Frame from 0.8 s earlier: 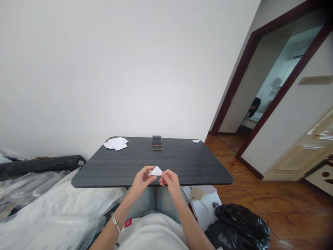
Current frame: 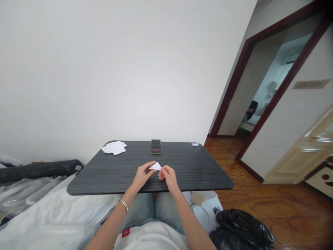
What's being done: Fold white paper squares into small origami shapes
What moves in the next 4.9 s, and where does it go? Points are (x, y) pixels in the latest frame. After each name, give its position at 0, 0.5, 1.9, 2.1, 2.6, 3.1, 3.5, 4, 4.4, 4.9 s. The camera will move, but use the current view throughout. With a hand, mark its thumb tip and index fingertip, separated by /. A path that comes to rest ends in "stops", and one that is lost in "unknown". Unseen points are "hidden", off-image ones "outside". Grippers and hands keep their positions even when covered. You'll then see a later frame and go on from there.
left hand: (155, 170)/(156, 162) (154, 170)/(157, 164) (154, 170)/(155, 168) (154, 169)/(154, 169) (154, 169)/(154, 170) (153, 170)/(155, 174) (154, 170)/(155, 176) (154, 168)/(156, 176) (156, 170)/(155, 180) (157, 172)/(155, 181)
right hand: (161, 167)/(161, 172) (161, 168)/(160, 166) (159, 170)/(161, 169) (159, 170)/(161, 169) (159, 170)/(160, 168) (158, 169)/(159, 168) (156, 170)/(156, 168) (159, 168)/(157, 167) (158, 169)/(160, 165) (158, 170)/(159, 166)

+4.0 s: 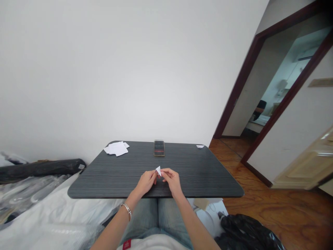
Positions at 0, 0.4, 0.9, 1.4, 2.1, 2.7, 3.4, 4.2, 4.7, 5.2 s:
small folded white paper: (159, 171) (159, 173) (160, 174) (161, 178) (162, 176) (159, 174) (160, 175) (161, 176) (162, 178) (163, 174)
left hand: (158, 172)/(159, 180) (159, 174)/(158, 184) (160, 176)/(158, 185) (160, 175)/(161, 178) (164, 177)/(164, 177) (160, 175)/(161, 179) (162, 178)/(158, 182) (163, 181)/(159, 184) (162, 179)/(158, 184) (157, 170)/(162, 174)
right hand: (162, 172)/(160, 171) (162, 173)/(163, 169) (161, 174)/(163, 170) (162, 175)/(163, 172) (165, 172)/(166, 171) (163, 173)/(163, 173) (163, 174)/(162, 176) (162, 175)/(164, 180) (164, 173)/(164, 176) (166, 171)/(166, 174)

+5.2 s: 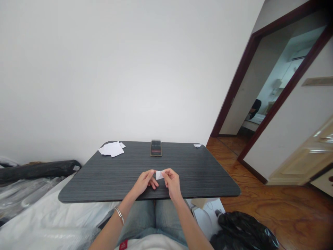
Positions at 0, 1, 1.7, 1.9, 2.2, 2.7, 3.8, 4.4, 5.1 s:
left hand: (154, 171)/(159, 175) (155, 177)/(156, 173) (158, 180)/(157, 175) (158, 180)/(157, 175) (155, 177)/(155, 177) (153, 175)/(155, 175) (154, 174)/(152, 171) (158, 179)/(155, 184) (154, 172)/(153, 181)
right hand: (163, 172)/(162, 175) (160, 175)/(161, 171) (158, 178)/(160, 173) (159, 176)/(159, 173) (161, 173)/(159, 174) (159, 175)/(161, 175) (157, 176)/(156, 179) (161, 174)/(160, 178) (160, 173)/(160, 178)

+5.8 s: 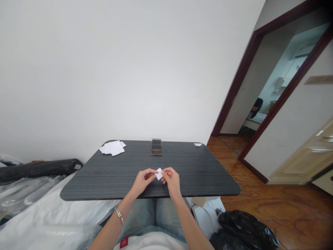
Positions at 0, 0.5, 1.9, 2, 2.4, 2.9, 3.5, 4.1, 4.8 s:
left hand: (156, 176)/(158, 174) (154, 174)/(157, 172) (156, 174)/(156, 177) (156, 174)/(156, 178) (156, 175)/(154, 177) (156, 175)/(154, 177) (156, 175)/(153, 176) (156, 175)/(154, 172) (153, 170)/(155, 173)
right hand: (163, 171)/(163, 172) (161, 175)/(159, 170) (160, 175)/(160, 177) (161, 174)/(160, 177) (161, 174)/(160, 176) (160, 175)/(160, 177) (160, 174)/(161, 176) (160, 173)/(163, 174) (160, 173)/(161, 179)

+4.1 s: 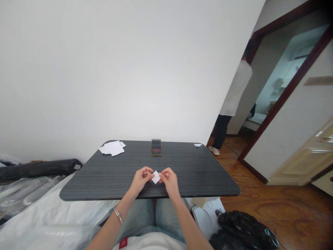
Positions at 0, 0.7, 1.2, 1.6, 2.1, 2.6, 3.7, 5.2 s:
left hand: (155, 175)/(153, 173) (153, 170)/(154, 173) (154, 173)/(153, 178) (155, 174)/(154, 179) (156, 174)/(154, 179) (155, 175)/(152, 180) (155, 174)/(155, 180) (155, 173)/(155, 178)

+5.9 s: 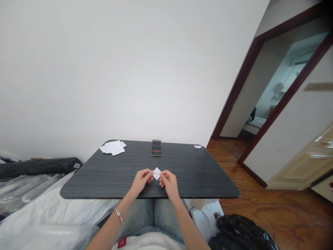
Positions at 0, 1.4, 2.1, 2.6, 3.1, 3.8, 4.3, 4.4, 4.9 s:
left hand: (154, 171)/(154, 178) (153, 173)/(153, 173) (151, 172)/(154, 166) (154, 177)/(159, 174) (152, 174)/(155, 172) (155, 175)/(157, 174) (155, 176)/(157, 176) stops
right hand: (161, 173)/(160, 177) (160, 174)/(160, 167) (161, 174)/(162, 169) (161, 174)/(160, 172) (157, 179)/(157, 173) (160, 175)/(159, 175) stops

